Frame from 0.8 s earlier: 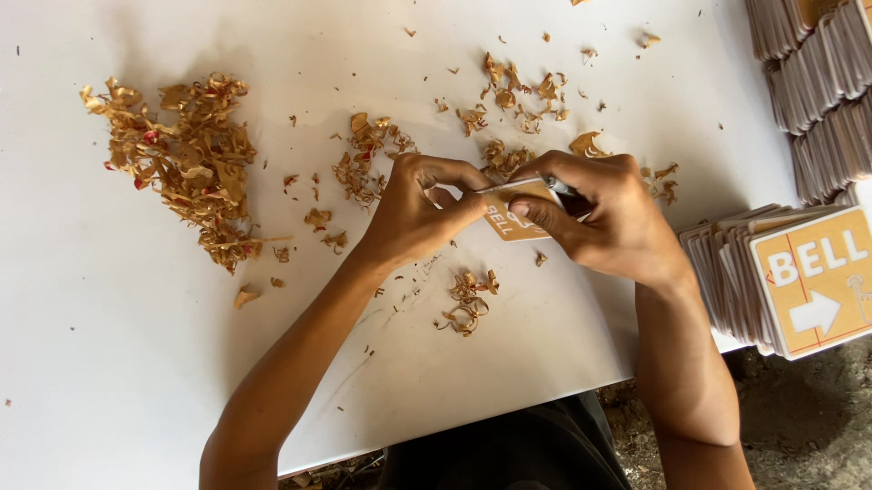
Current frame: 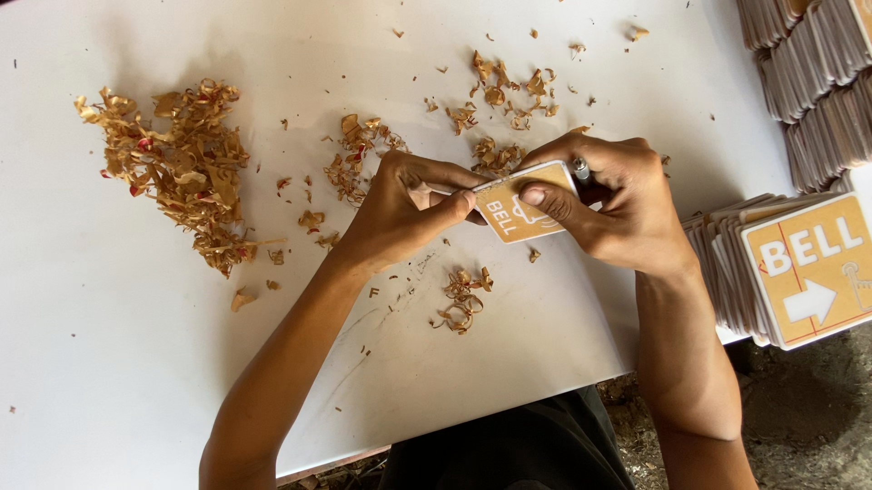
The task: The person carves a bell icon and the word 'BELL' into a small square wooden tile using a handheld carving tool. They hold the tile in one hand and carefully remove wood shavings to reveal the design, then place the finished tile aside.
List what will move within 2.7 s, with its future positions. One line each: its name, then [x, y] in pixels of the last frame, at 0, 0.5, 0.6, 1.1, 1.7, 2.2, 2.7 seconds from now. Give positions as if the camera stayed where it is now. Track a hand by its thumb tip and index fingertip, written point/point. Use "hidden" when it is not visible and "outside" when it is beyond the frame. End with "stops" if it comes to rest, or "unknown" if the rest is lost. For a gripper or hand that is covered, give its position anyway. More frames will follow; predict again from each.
small square BELL tile with bell icon: [526, 201] [525, 202] [531, 198] [515, 205] [505, 216] [511, 217] [543, 187]
metal carving tool: [580, 169] [584, 169] [595, 164] [556, 178] [541, 185] [552, 179] [594, 137]
left hand: [478, 204]/[496, 193] [476, 196]/[496, 191] [477, 205]/[497, 190] [485, 197]/[486, 191] [478, 201]/[475, 204] [487, 208]/[485, 210] [383, 132]/[400, 189]
right hand: [519, 187]/[515, 173] [515, 184]/[514, 167] [527, 176]/[527, 168] [496, 192]/[494, 175] [485, 206]/[480, 187] [495, 201]/[491, 192] [552, 141]/[532, 147]

